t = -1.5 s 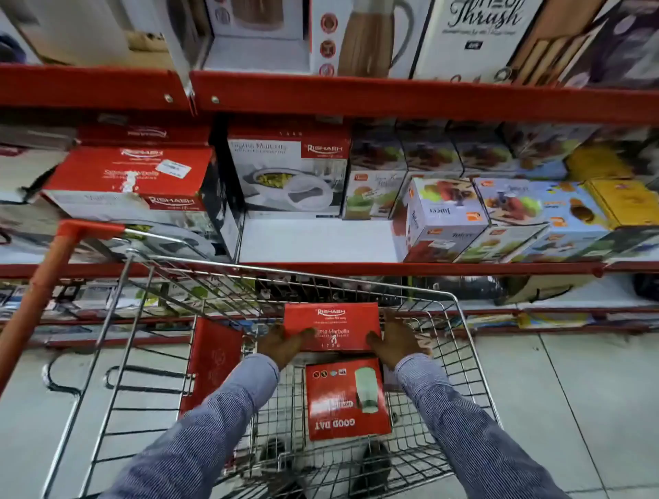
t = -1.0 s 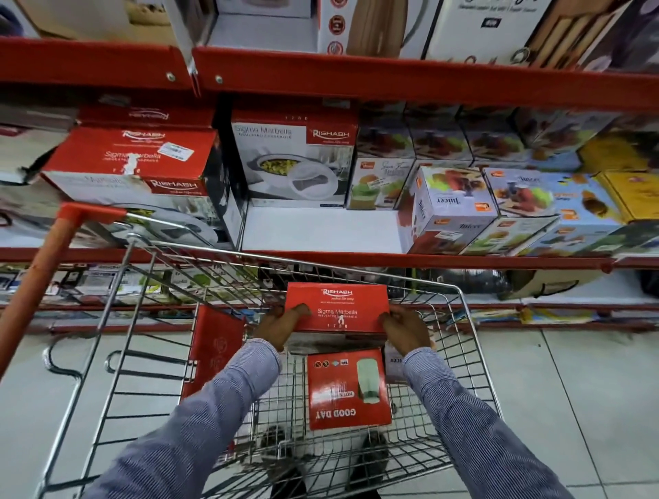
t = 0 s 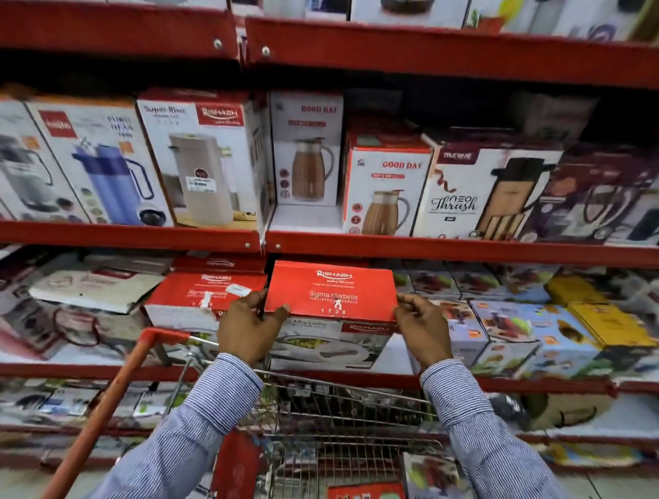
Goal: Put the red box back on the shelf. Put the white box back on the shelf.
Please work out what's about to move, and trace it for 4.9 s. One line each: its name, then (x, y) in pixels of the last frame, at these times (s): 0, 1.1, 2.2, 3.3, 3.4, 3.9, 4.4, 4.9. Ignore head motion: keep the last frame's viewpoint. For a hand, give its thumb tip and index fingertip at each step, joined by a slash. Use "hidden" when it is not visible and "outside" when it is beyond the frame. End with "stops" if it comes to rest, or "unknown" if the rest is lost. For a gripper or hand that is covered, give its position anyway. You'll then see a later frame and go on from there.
white Good Day blue jug box with red top: (364, 492) (364, 492) (377, 473) (292, 180) (293, 165) (293, 143) (292, 140) (303, 156)
left hand: (289, 303)/(278, 290) (299, 344)/(272, 322) (334, 430)/(341, 462) (241, 158)/(249, 135) (247, 146)/(251, 119) (257, 120)/(260, 93) (251, 131)/(248, 94) (269, 137)/(264, 111)
right hand: (395, 307)/(390, 296) (370, 335)/(375, 319) (411, 440)/(402, 444) (358, 155)/(357, 131) (357, 143)/(358, 120) (352, 118)/(352, 97) (347, 120)/(349, 95) (336, 133)/(349, 108)

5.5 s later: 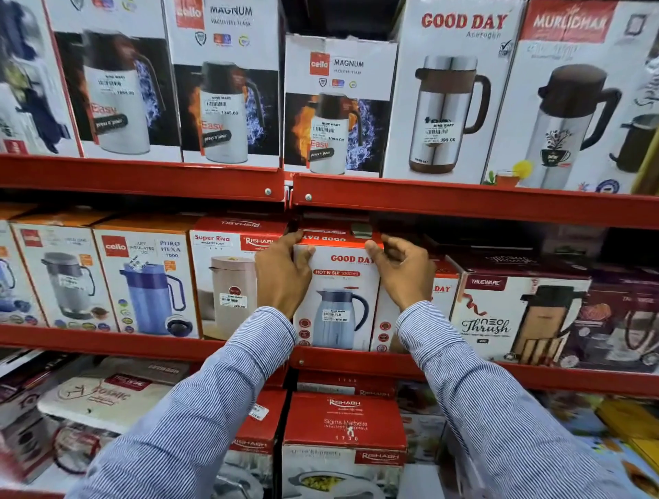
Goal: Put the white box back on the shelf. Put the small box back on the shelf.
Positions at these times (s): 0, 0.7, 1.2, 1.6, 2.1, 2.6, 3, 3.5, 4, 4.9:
small lilac juicer box: outside outside outside outside outside outside (462, 497) (455, 477) (448, 473) (448, 467)
left hand: (309, 244)/(300, 231) (376, 415)/(356, 353) outside outside outside outside outside/(422, 485) outside/(418, 468) outside/(412, 474) (425, 474)/(415, 478)
right hand: (367, 244)/(383, 238) (406, 402)/(421, 349) outside outside outside outside outside/(494, 484) outside/(482, 472) (481, 485)/(471, 473) (455, 492)/(445, 422)

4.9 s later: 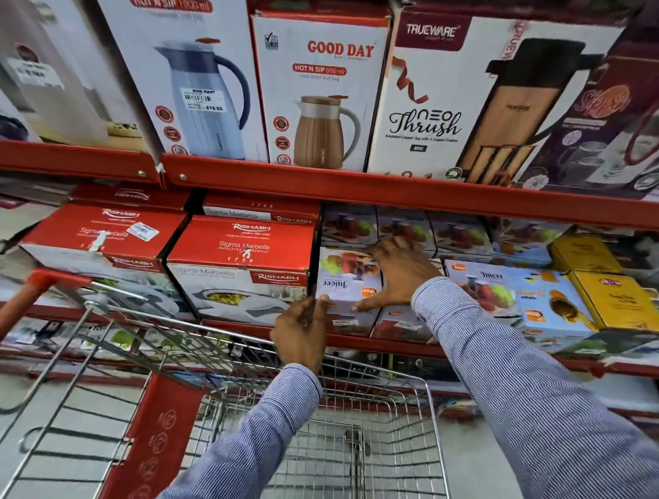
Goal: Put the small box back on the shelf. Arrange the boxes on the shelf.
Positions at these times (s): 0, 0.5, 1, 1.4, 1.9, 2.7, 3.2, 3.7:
red Rishabh casserole box: (242, 271) (242, 271) (242, 271) (232, 272) (225, 273) (194, 274) stops
white Good Day blue jug box with red top: (191, 72) (191, 72) (191, 72) (191, 72) (191, 72) (186, 51) stops
small lilac juicer box: (348, 288) (346, 289) (318, 292) stops
left hand: (325, 293)/(319, 297) (320, 296)/(315, 296) (183, 282)/(161, 273) (186, 291)/(168, 276) (181, 287)/(165, 272) (141, 96)/(112, 63) (160, 84)/(98, 25) (153, 81)/(96, 26)
right hand: (355, 308)/(371, 250) (356, 310)/(370, 256) (282, 297)/(317, 260) (272, 299)/(294, 271) (276, 302)/(293, 273) (219, 17)/outside (223, 29)/outside (221, 33)/outside

